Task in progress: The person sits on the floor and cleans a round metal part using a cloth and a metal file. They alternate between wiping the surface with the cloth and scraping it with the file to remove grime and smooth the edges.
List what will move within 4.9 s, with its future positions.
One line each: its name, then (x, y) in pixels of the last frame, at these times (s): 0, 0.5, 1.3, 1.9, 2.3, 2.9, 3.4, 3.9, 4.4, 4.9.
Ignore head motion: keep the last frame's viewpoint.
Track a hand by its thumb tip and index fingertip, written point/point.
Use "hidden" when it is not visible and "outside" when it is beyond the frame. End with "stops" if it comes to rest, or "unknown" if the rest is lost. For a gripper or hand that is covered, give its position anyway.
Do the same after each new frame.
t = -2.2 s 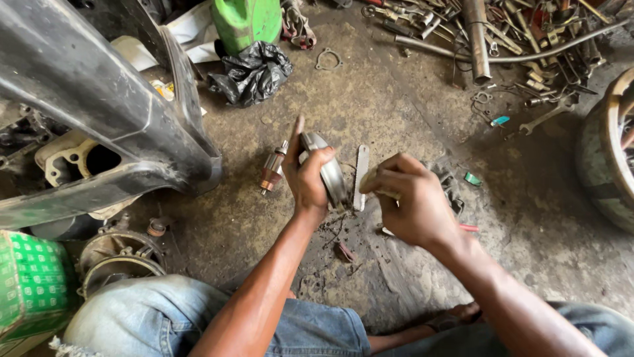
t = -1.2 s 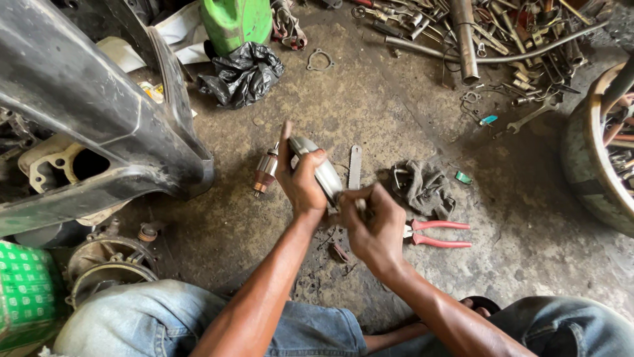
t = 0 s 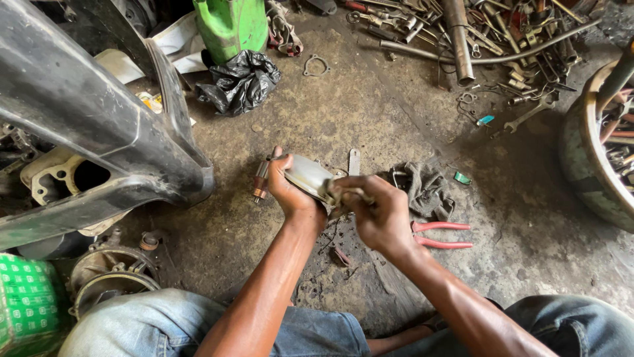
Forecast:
round silver metal cover: (311, 178) (316, 181) (309, 178) (313, 181) (315, 185) (317, 175) (324, 178) (310, 163) (320, 163) (318, 164)
dirty beige cloth: (345, 196) (354, 194) (346, 195) (366, 176) (355, 189) (343, 191) (356, 195) (327, 204) (334, 209) (342, 206)
left hand: (287, 158)/(284, 148) (290, 162)/(278, 145) (281, 163)/(302, 156) (280, 168)/(304, 166) (293, 171)/(317, 169) (279, 163)/(321, 152) (302, 161)/(320, 134) (273, 146)/(300, 106) (293, 160)/(313, 104) (302, 158)/(302, 104)
right hand: (351, 190)/(341, 180) (349, 202)/(346, 184) (352, 197)/(346, 176) (374, 167)/(368, 157) (348, 187)/(345, 175) (334, 204)/(329, 180) (345, 181)/(348, 186) (333, 214)/(320, 204) (350, 209)/(333, 203) (353, 200)/(341, 197)

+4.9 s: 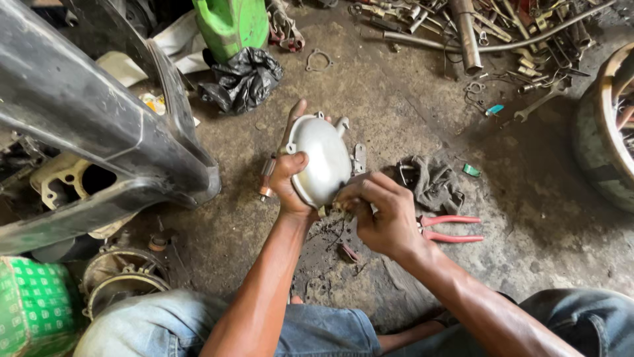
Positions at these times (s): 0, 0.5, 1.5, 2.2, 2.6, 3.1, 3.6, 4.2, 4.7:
round silver metal cover: (320, 162) (325, 161) (322, 163) (296, 157) (313, 167) (313, 174) (312, 173) (311, 173) (306, 171)
dirty beige cloth: (346, 203) (353, 205) (340, 207) (374, 170) (341, 205) (369, 161) (344, 198) (351, 189) (334, 201)
left hand: (304, 156)/(303, 101) (313, 162)/(310, 105) (305, 156)/(308, 103) (256, 146)/(289, 112) (270, 157)/(304, 132) (270, 159)/(311, 147) (271, 164)/(306, 151) (269, 158)/(308, 153) (264, 156)/(299, 139)
right hand: (357, 197)/(344, 194) (367, 202)/(360, 203) (356, 205)/(345, 213) (388, 183)/(364, 179) (349, 201)/(339, 192) (364, 176)/(357, 170) (347, 205)/(333, 192) (358, 206)/(334, 198) (355, 207)/(337, 199)

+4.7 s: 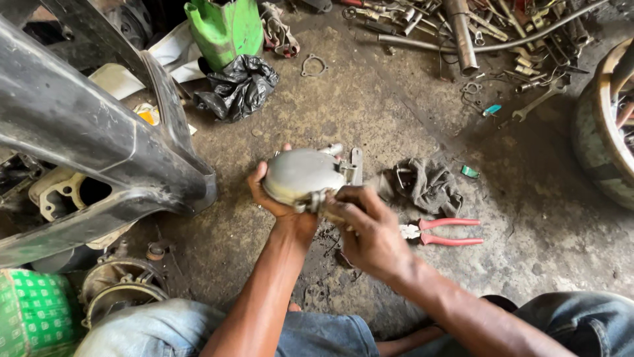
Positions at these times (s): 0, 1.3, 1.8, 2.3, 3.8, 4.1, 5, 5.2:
round silver metal cover: (302, 178) (326, 185) (318, 178) (314, 166) (321, 176) (326, 171) (324, 183) (331, 186)
dirty beige cloth: (331, 208) (378, 168) (367, 170) (378, 171) (371, 174) (382, 176) (377, 160) (385, 161)
left hand: (260, 164)/(295, 146) (284, 166)/(319, 163) (276, 165)/(324, 157) (271, 168)/(315, 154) (277, 156)/(339, 152) (282, 153)/(349, 154) (278, 171)/(326, 164) (285, 176)/(336, 170)
right hand: (352, 214)/(334, 206) (376, 155)/(378, 152) (366, 176)/(360, 161) (356, 196)/(348, 195) (377, 160)/(363, 152) (366, 175)/(355, 158) (378, 188)/(364, 172) (384, 175)/(372, 164)

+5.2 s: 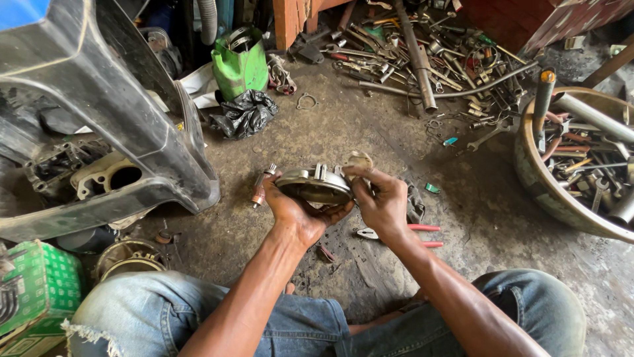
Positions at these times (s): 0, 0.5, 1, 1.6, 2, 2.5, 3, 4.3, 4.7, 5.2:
round silver metal cover: (314, 186) (308, 187) (306, 189) (306, 193) (308, 197) (305, 184) (299, 186) (295, 186) (296, 187) (302, 187)
dirty beige cloth: (359, 167) (362, 168) (358, 170) (364, 174) (345, 207) (332, 203) (346, 204) (321, 226) (321, 230) (337, 217)
left hand: (276, 177)/(319, 173) (264, 176)/(318, 170) (262, 177)/(314, 171) (266, 174)/(313, 175) (276, 159)/(328, 178) (267, 161)/(319, 161) (247, 159)/(315, 152) (247, 170)/(301, 156) (253, 175)/(311, 159) (279, 175)/(305, 161)
right hand: (358, 178)/(348, 169) (356, 189)/(344, 177) (353, 203)/(337, 185) (378, 163)/(367, 148) (335, 221)/(328, 203) (329, 206)/(335, 179) (363, 180)/(359, 161) (325, 222)/(321, 210) (326, 216)/(321, 207) (344, 196)/(338, 189)

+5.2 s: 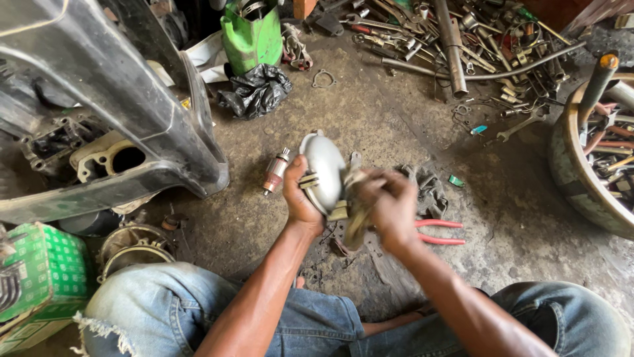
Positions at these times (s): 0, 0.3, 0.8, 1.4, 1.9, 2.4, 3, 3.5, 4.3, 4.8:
round silver metal cover: (323, 174) (323, 176) (330, 181) (325, 167) (352, 178) (338, 169) (325, 169) (328, 171) (317, 165) (307, 165)
dirty beige cloth: (357, 206) (356, 192) (338, 208) (353, 203) (360, 235) (366, 217) (332, 202) (345, 201) (362, 206) (347, 213)
left hand: (301, 160)/(326, 147) (282, 149)/(336, 147) (291, 159)/(344, 157) (324, 172)/(307, 116) (367, 205)/(341, 131) (336, 184)/(327, 115) (271, 154)/(334, 124) (284, 152)/(340, 137) (264, 155)/(318, 123) (255, 150)/(313, 131)
right hand: (366, 185)/(359, 177) (371, 179)/(364, 176) (355, 214)/(329, 209) (349, 209)/(347, 199) (360, 198)/(356, 199) (373, 189)/(368, 179) (350, 202)/(332, 192) (354, 207)/(334, 193) (379, 188)/(370, 180) (364, 210)/(347, 200)

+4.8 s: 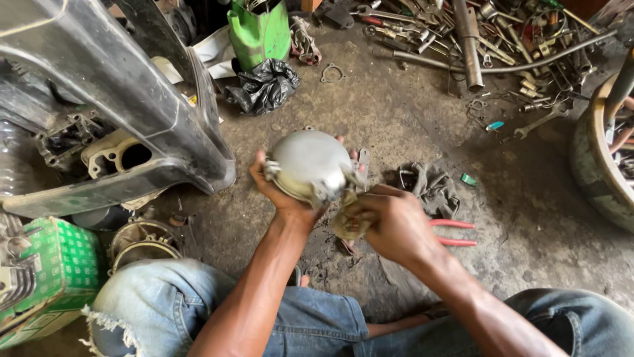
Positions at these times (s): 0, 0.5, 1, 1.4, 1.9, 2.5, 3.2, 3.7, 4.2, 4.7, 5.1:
round silver metal cover: (310, 167) (319, 174) (336, 193) (342, 194) (363, 214) (320, 188) (303, 188) stops
dirty beige cloth: (352, 216) (386, 181) (347, 184) (376, 193) (363, 176) (427, 187) (418, 236) (394, 230) stops
flat metal file: (364, 163) (364, 163) (364, 163) (364, 163) (364, 163) (364, 163) (364, 163) (356, 182) (459, 161) (432, 213) (489, 195)
left hand: (257, 152)/(317, 133) (278, 148)/(324, 133) (318, 162)/(346, 172) (316, 156)/(346, 177) (345, 166)/(371, 171) (290, 140)/(331, 159) (270, 141)/(324, 164) (273, 145)/(317, 164) (283, 143)/(319, 163) (282, 146)/(316, 164) (282, 149)/(315, 163)
right hand: (368, 214)/(350, 203) (411, 171)/(404, 156) (338, 211)/(339, 186) (377, 167)/(377, 160) (347, 188)/(359, 177) (414, 150)/(419, 156) (392, 228)/(408, 214) (356, 190)/(377, 192) (460, 167)/(466, 161) (428, 211)/(425, 209) (460, 190)/(452, 188)

